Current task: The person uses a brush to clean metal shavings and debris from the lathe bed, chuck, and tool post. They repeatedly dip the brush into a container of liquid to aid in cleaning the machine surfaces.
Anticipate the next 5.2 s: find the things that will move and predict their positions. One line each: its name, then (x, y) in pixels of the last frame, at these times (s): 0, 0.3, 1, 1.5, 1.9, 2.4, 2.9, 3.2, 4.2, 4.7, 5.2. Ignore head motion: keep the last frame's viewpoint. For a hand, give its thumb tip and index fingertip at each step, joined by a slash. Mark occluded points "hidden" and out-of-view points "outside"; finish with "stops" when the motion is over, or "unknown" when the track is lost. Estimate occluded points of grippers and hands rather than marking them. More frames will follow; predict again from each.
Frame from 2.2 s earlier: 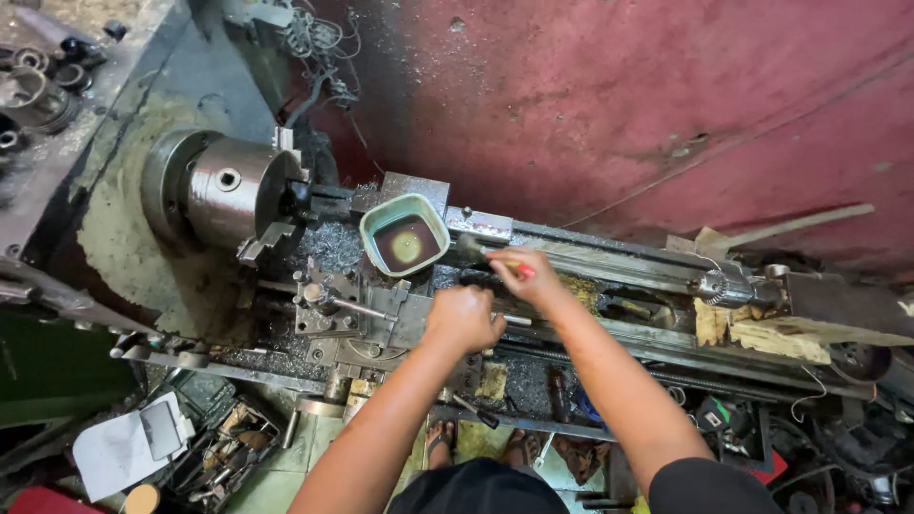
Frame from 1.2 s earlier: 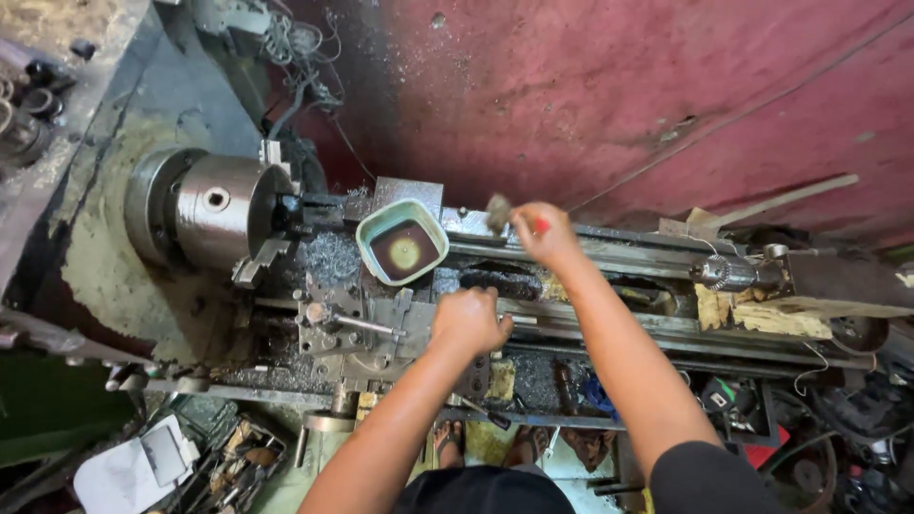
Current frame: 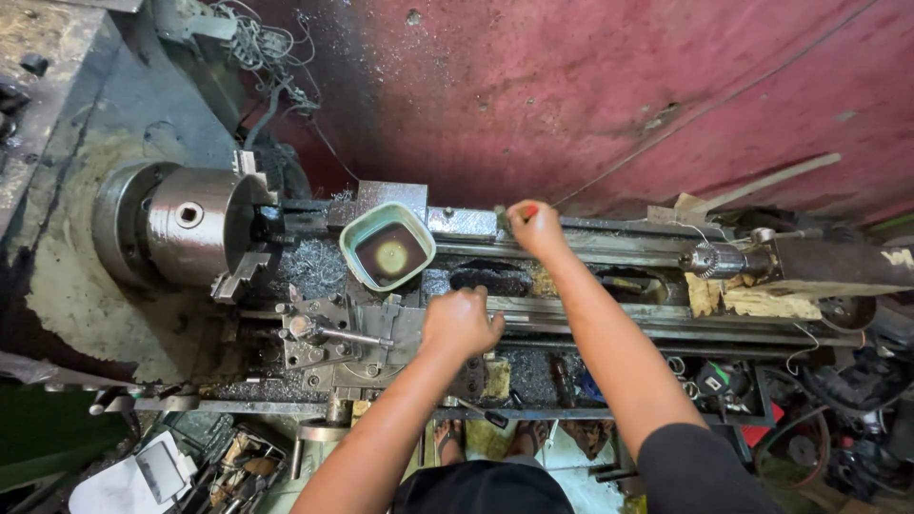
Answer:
red-tipped wooden paintbrush: (516, 216) (512, 212) (520, 207) (515, 212) (511, 196) (455, 178) (457, 189) (456, 194) (378, 181) (364, 170) (339, 171)
right hand: (510, 213)/(508, 211) (507, 207)/(507, 208) (521, 197)/(520, 203) (511, 206)/(513, 213) (513, 192)/(509, 192) (451, 165)/(454, 173) (456, 184)/(454, 186) (448, 191)/(446, 190) (374, 185)/(367, 179) (356, 173)/(351, 169) (342, 178)/(342, 175)

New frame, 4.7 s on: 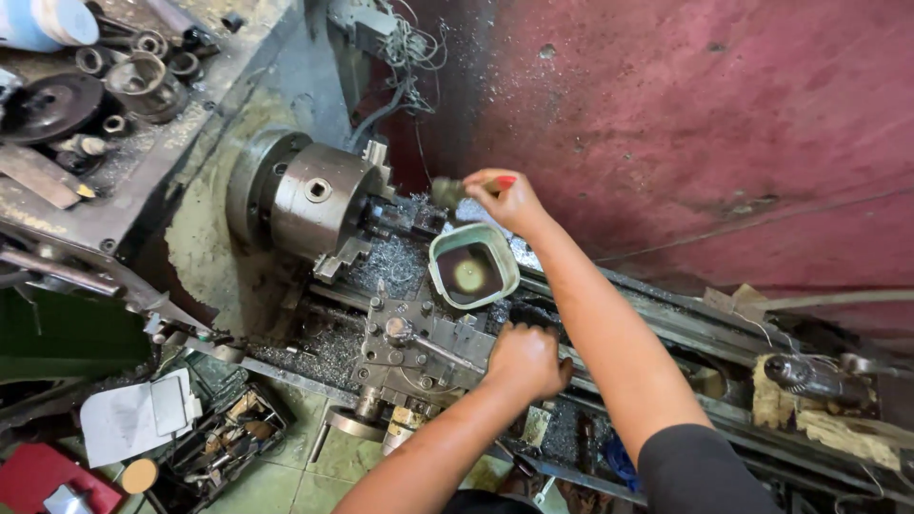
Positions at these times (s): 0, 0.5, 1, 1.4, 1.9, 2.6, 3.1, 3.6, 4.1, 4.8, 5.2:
red-tipped wooden paintbrush: (473, 187) (444, 180) (617, 272) (592, 303) (735, 368) (721, 370) (705, 400) (827, 459) (836, 457) (792, 421) (793, 399)
steel drill chuck: (801, 376) (801, 376) (801, 376) (801, 376) (801, 376) (801, 376) (801, 376) (801, 376) (792, 370) (819, 383) (819, 383)
left hand: (572, 362)/(547, 347) (575, 358)/(551, 341) (569, 361)/(545, 331) (582, 346)/(553, 305) (622, 360)/(605, 321) (628, 390)/(621, 347) (634, 394)/(628, 358) (733, 389)/(762, 344) (747, 377)/(761, 346) (610, 359)/(588, 334) (591, 364)/(560, 347)
right hand: (465, 188)/(461, 183) (445, 188)/(446, 185) (607, 273)/(608, 263) (589, 301)/(589, 291) (728, 361)/(726, 366) (710, 367)/(718, 359) (689, 399)/(701, 389) (809, 448)/(821, 448) (822, 454)/(829, 450) (786, 421)/(780, 408) (785, 388)/(784, 381)

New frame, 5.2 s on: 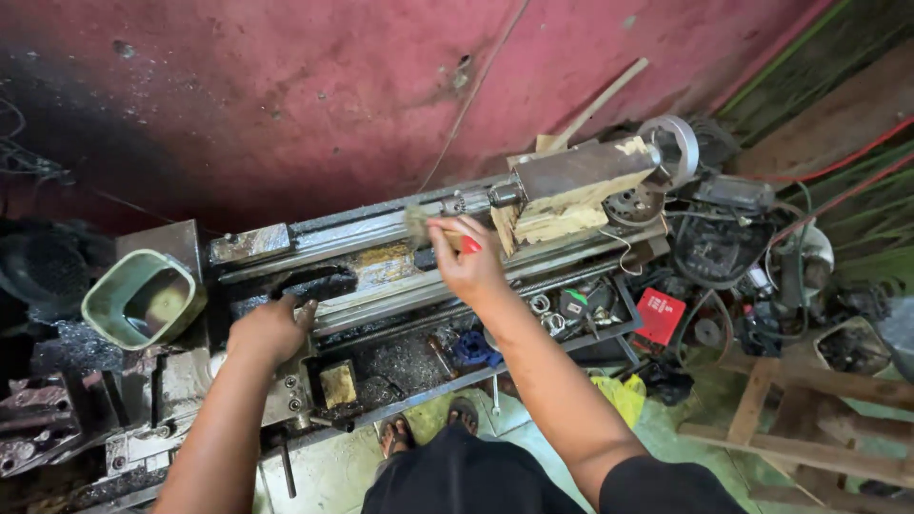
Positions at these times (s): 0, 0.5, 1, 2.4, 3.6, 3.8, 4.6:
red-tipped wooden paintbrush: (443, 234) (535, 237) (519, 246) (518, 275) (478, 288) (417, 297) (513, 280)
left hand: (312, 311)/(296, 311) (283, 323)/(268, 318) (292, 320)/(267, 314) (289, 321)/(266, 314) (375, 319)/(362, 314) (398, 325)/(382, 284) (478, 203)/(475, 192)
right hand: (431, 230)/(428, 225) (531, 237)/(525, 226) (516, 253)/(512, 240) (514, 274)/(511, 260) (470, 294)/(467, 285) (415, 303)/(406, 296) (503, 284)/(497, 274)

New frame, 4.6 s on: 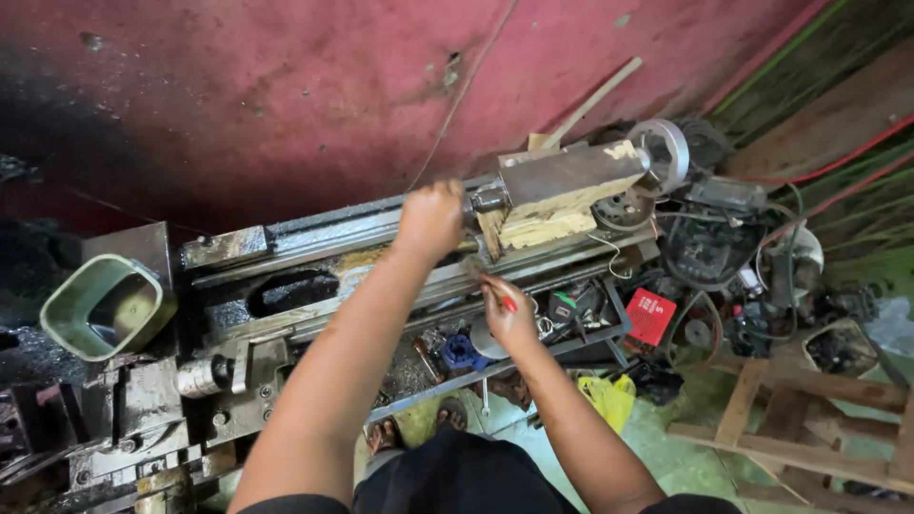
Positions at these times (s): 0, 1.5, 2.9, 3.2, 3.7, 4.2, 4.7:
red-tipped wooden paintbrush: (493, 286) (501, 250) (505, 278) (502, 265) (498, 247) (474, 258) (490, 251)
left hand: (455, 207)/(452, 195) (442, 212)/(441, 200) (448, 237)/(438, 202) (452, 236)/(438, 205) (449, 242)/(437, 200) (449, 236)/(444, 206) (456, 240)/(444, 201)
right hand: (482, 290)/(476, 279) (491, 247)/(489, 236) (516, 263)/(499, 269) (498, 288)/(495, 268) (491, 267)/(490, 249) (470, 284)/(464, 264) (480, 277)/(482, 256)

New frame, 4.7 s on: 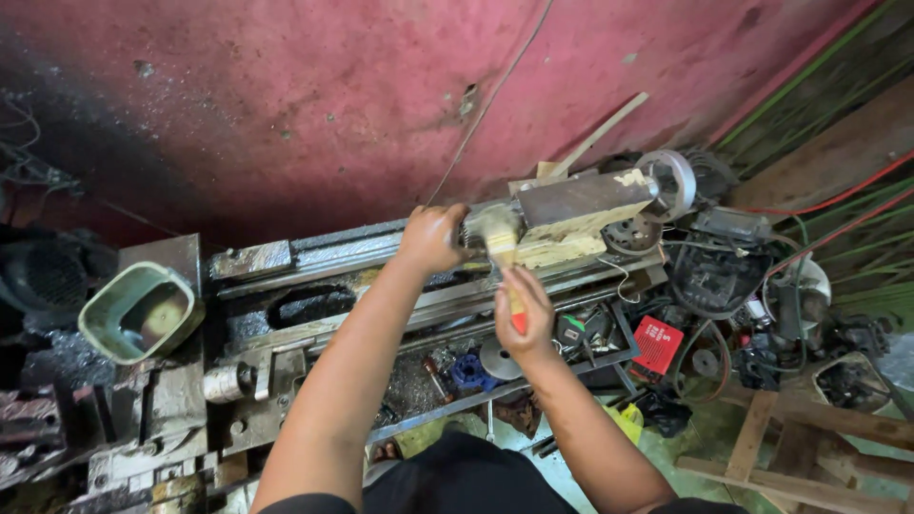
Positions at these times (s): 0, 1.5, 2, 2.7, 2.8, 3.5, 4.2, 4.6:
red-tipped wooden paintbrush: (507, 268) (487, 202) (503, 311) (496, 273) (513, 276) (476, 283) (517, 281) (519, 273)
left hand: (473, 257)/(464, 219) (437, 270)/(422, 217) (467, 270)/(468, 207) (471, 247)/(465, 226) (478, 254)/(468, 229) (465, 183)/(468, 202) (471, 258)/(477, 208) (475, 256)/(465, 225)
right hand: (496, 293)/(499, 273) (487, 219)/(471, 208) (502, 334)/(493, 328) (495, 303)/(487, 293) (512, 299)/(504, 291) (480, 311)/(469, 301) (512, 304)/(506, 294) (515, 295)/(509, 286)

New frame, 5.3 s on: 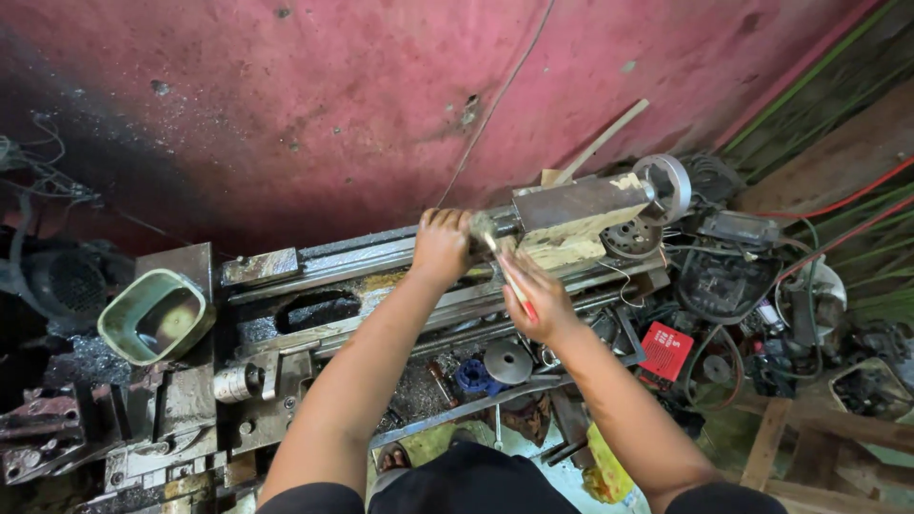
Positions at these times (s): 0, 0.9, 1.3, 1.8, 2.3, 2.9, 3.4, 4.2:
red-tipped wooden paintbrush: (504, 266) (516, 267) (519, 241) (523, 262) (534, 216) (514, 277) (506, 277) (494, 274)
left hand: (475, 256)/(470, 214) (469, 247)/(465, 216) (464, 234)/(465, 225) (481, 259)/(467, 236) (473, 235)/(471, 228) (470, 226)/(470, 220) stops
right hand: (504, 288)/(497, 261) (513, 290)/(504, 265) (521, 234)/(510, 226) (523, 262)/(508, 265) (521, 219)/(519, 218) (507, 291)/(502, 282) (498, 304)/(492, 293) (479, 312)/(471, 300)

